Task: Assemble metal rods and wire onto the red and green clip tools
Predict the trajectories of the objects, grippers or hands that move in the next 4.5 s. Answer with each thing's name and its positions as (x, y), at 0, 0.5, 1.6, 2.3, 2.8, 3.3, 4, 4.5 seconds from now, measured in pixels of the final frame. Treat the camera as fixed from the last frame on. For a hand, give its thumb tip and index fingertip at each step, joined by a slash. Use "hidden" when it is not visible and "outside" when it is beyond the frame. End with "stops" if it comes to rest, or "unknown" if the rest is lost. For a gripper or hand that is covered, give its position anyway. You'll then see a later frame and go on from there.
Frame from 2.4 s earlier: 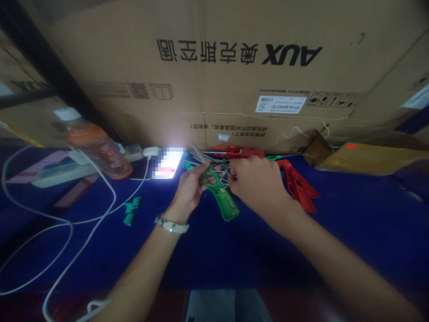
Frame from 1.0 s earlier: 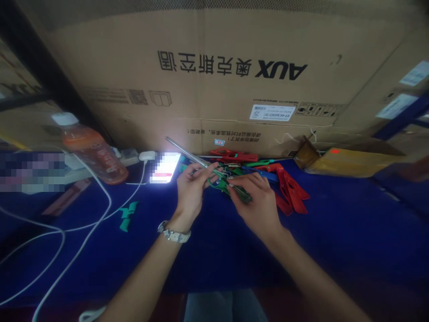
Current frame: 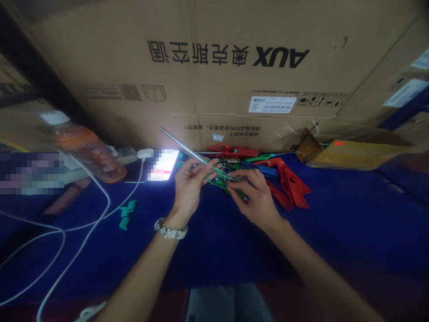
left hand: (215, 163)/(207, 162) (216, 163)/(206, 163) (215, 162)/(204, 165) (218, 166)/(209, 164) (220, 166)/(209, 166) (221, 165)/(213, 164) (230, 178)/(230, 178) (229, 177)/(225, 179)
right hand: (232, 187)/(228, 188) (232, 189)/(228, 191) (225, 188)/(232, 175) (223, 190)/(225, 192) (223, 188)/(224, 194) (224, 188)/(225, 195) (228, 183)/(231, 191) (227, 186)/(228, 190)

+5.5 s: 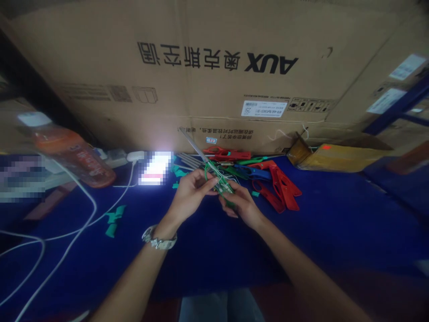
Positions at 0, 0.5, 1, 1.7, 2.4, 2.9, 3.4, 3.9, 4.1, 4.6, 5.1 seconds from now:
green clip tool with metal rod: (221, 181) (221, 179) (221, 181) (219, 180) (218, 179) (216, 189) (216, 192) (215, 192) (216, 192) (217, 181) (218, 178)
left hand: (221, 180)/(215, 181) (220, 179)/(215, 181) (219, 180)/(213, 181) (217, 178)/(216, 177) (216, 177)/(215, 177) (178, 235)/(179, 230) (181, 299)/(183, 291) (176, 279)/(172, 273) (193, 245)/(186, 240) (211, 188)/(205, 184) (216, 184)/(216, 179)
right hand: (221, 193)/(221, 191) (219, 189)/(222, 194) (217, 194)/(218, 192) (218, 188)/(221, 192) (216, 189)/(221, 193) (211, 195)/(215, 197) (207, 197)/(215, 198) (207, 197)/(214, 200) (206, 197)/(214, 200) (209, 185)/(215, 189) unknown

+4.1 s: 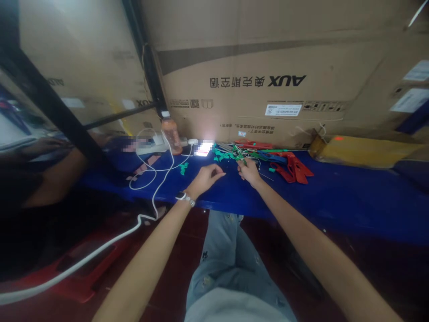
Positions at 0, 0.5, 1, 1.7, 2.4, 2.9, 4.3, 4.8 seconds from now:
green clip tool with metal rod: (241, 157) (243, 150) (243, 147) (245, 143) (242, 141) (242, 142) (236, 157) (239, 161)
left hand: (226, 175)/(222, 176) (238, 149)/(234, 151) (241, 151)/(241, 151) (240, 154)/(241, 152) (242, 150)/(242, 150) (241, 151)/(241, 151) (231, 162)/(231, 163) (230, 166)/(231, 166)

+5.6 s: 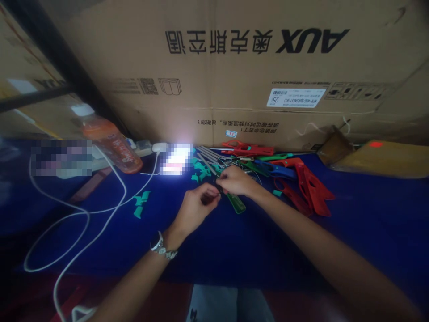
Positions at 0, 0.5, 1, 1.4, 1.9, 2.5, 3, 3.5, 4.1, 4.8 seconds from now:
green clip tool with metal rod: (234, 199) (234, 199) (234, 199) (234, 199) (232, 195) (230, 193) (229, 192) (230, 193) (229, 194) (223, 192)
left hand: (219, 198)/(220, 196) (219, 195)/(218, 194) (219, 192)/(215, 180) (220, 193)/(216, 182) (226, 196)/(227, 190) (225, 196)/(227, 191) (221, 196)/(231, 195) (219, 190)/(222, 196) (220, 187)/(222, 195) (221, 199)/(223, 200)
right hand: (219, 183)/(221, 190) (219, 185)/(220, 193) (221, 184)/(220, 191) (225, 185)/(217, 185) (235, 201)/(233, 199) (235, 206)/(230, 204) (234, 206)/(231, 203) (234, 208)/(234, 205) (231, 195)/(232, 197) (233, 193)/(233, 194)

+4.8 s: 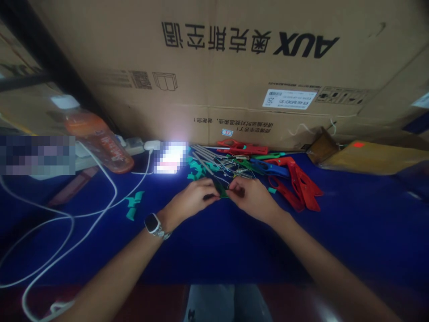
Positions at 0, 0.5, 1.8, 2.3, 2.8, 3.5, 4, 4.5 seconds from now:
left hand: (219, 198)/(221, 199) (219, 198)/(222, 199) (222, 190)/(222, 191) (219, 187)/(223, 187) (216, 190)/(223, 189) (218, 194)/(221, 193) (218, 195)/(222, 195) (216, 193)/(219, 188)
right hand: (231, 192)/(231, 192) (229, 193)/(229, 193) (233, 194)/(231, 195) (234, 192)/(232, 196) (232, 192)/(229, 197) (231, 197)/(224, 190) (235, 201)/(226, 191) (235, 201)/(229, 188)

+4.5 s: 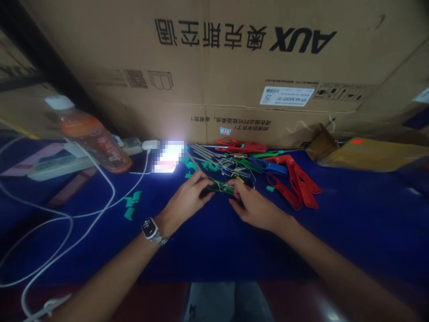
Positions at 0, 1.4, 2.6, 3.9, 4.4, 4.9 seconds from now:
small teal plastic piece: hidden (189, 177) (207, 177) (204, 183) (205, 184) hidden
left hand: (213, 192)/(216, 187) (186, 179)/(190, 175) (208, 182)/(209, 179) (208, 179)/(205, 174) (208, 180)/(205, 175) (211, 186)/(221, 176)
right hand: (232, 200)/(226, 187) (199, 178)/(198, 175) (207, 175)/(206, 170) (219, 177)/(217, 177) (225, 177)/(225, 180) (229, 181)/(227, 183)

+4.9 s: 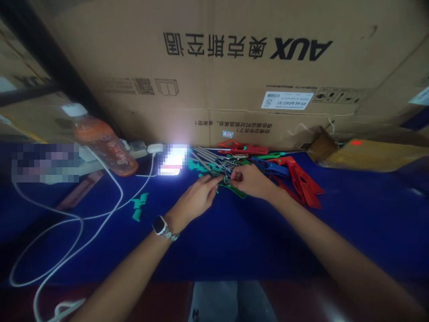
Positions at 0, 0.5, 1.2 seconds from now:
left hand: (216, 187)/(225, 177) (216, 189)/(225, 182) (212, 178)/(208, 174)
right hand: (233, 182)/(231, 184) (230, 182)/(230, 185) (228, 188)/(232, 182)

